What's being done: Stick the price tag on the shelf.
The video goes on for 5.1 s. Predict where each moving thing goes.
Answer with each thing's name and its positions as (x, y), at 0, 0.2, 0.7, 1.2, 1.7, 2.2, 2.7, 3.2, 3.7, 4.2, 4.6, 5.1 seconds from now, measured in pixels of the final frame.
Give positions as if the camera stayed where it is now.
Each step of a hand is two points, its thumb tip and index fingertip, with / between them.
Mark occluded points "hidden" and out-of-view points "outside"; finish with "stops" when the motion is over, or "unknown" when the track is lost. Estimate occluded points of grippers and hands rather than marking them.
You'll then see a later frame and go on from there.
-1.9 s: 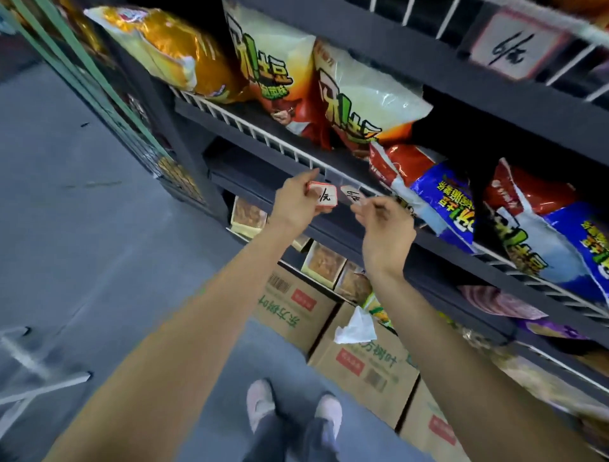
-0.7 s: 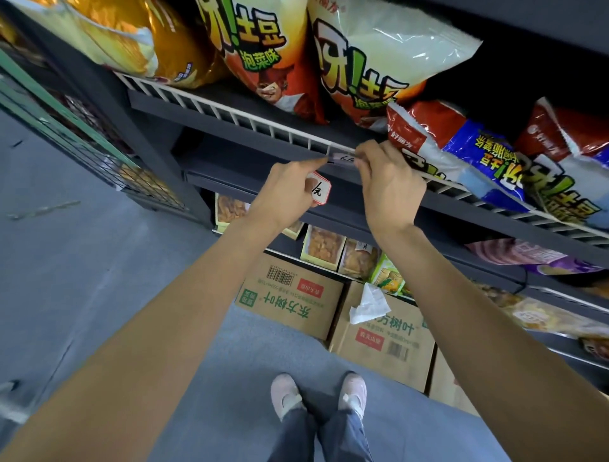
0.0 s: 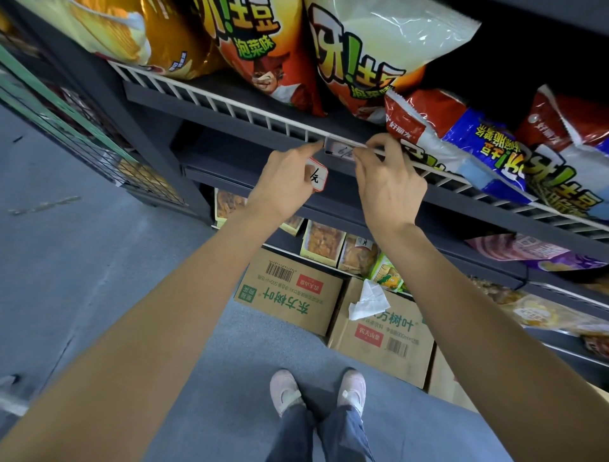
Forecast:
price tag marked 5 yuan: (316, 175) (321, 178) (323, 178) (325, 177) (326, 176) (331, 179) (455, 262) outside outside outside outside outside
left hand: (302, 167)/(320, 137) (303, 178)/(333, 140) (300, 178)/(337, 134) (306, 176)/(341, 131) (315, 164)/(318, 141) (322, 171)/(324, 165) (438, 249)/(443, 256) outside outside outside outside outside
right hand: (366, 166)/(362, 161) (366, 165)/(362, 161) (361, 176)/(358, 158) (370, 176)/(366, 140) (370, 178)/(366, 156) (362, 177)/(366, 156) (449, 254)/(450, 255) outside outside outside outside outside

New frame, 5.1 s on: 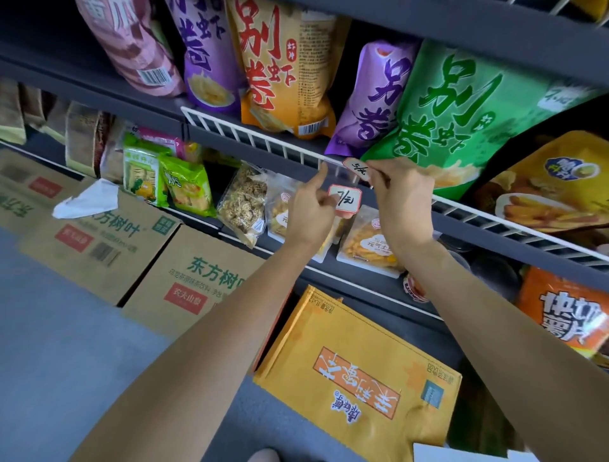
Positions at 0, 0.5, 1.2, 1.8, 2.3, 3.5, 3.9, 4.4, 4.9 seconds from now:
price tag marked 5 yuan: (359, 170) (348, 163) (333, 177) (336, 172) (335, 174) (338, 174) (343, 174) (343, 174) hidden
price tag marked 7 yuan: (344, 199) (330, 203) (317, 207) (304, 192) (293, 185) (300, 181) (390, 203) outside outside
left hand: (329, 195)/(318, 163) (315, 201)/(318, 167) (305, 200)/(318, 169) (294, 186)/(300, 151) (277, 183)/(275, 164) (286, 174)/(293, 172) (376, 195)/(375, 192) outside outside
right hand: (383, 172)/(374, 175) (374, 163)/(365, 163) (373, 195)/(355, 191) (369, 222)/(364, 198) (368, 202)/(359, 174) (369, 175)/(362, 166) (408, 199)/(407, 194) outside unknown

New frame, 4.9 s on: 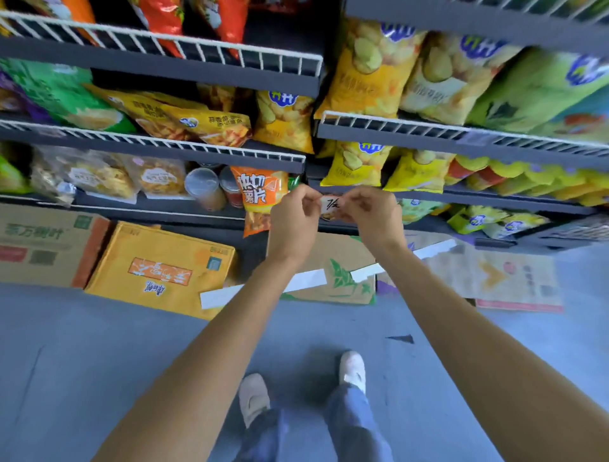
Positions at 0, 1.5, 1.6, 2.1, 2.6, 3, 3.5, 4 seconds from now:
price tag marked 7 yuan: (331, 205) (504, 128) (499, 129) (480, 138) (484, 141) (482, 141) (488, 138) (488, 138)
left hand: (316, 198)/(321, 199) (466, 162)/(471, 140) (465, 161)/(473, 142) (466, 158)/(473, 135) (469, 154)/(474, 134) (468, 153)/(471, 134) (473, 155)/(472, 135) (465, 155)/(482, 121)
right hand: (343, 203)/(338, 206) (526, 128)/(514, 132) (518, 128)/(508, 132) (497, 155)/(495, 152) (504, 163)/(499, 148) (500, 150)/(495, 137) (492, 162)/(493, 138) (492, 171)/(498, 141)

